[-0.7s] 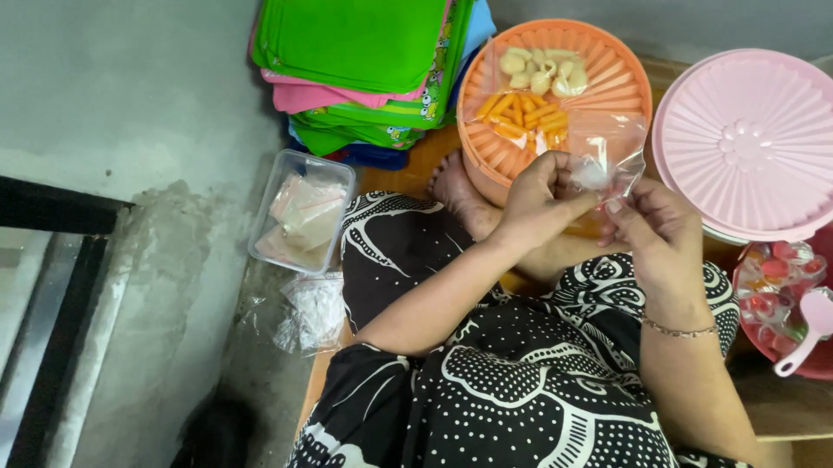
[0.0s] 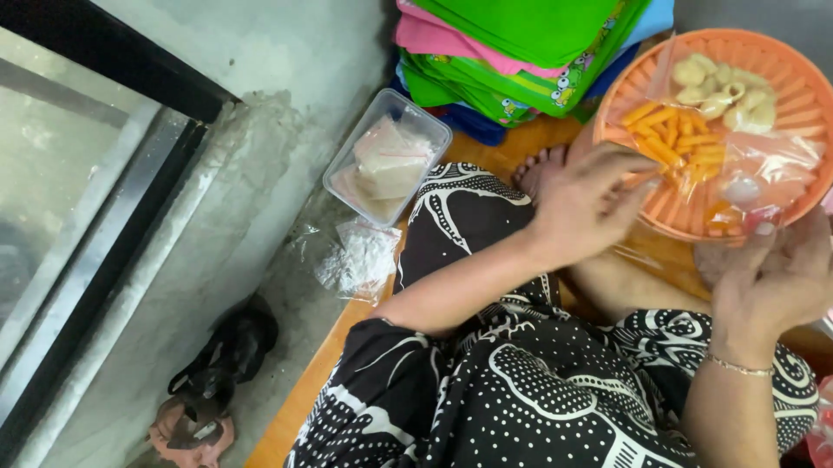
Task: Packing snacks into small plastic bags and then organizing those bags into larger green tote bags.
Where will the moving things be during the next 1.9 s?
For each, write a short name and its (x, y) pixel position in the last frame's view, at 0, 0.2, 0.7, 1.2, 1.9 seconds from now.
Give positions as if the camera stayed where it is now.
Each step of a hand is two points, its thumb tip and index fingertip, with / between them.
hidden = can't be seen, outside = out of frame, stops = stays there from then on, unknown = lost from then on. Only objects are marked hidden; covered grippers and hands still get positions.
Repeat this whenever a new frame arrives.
green tote bag with cartoon frog print: (523, 26) (523, 26) (523, 26) outside (695, 61)
left hand: (633, 190)/(650, 166) (488, 89)/(491, 82) (512, 7)/outside (540, 17)/(535, 26) outside
right hand: (770, 227)/(808, 196) (788, 244)/(818, 228) (784, 323)/(796, 317) (809, 337)/(821, 330) (756, 298)/(703, 232)

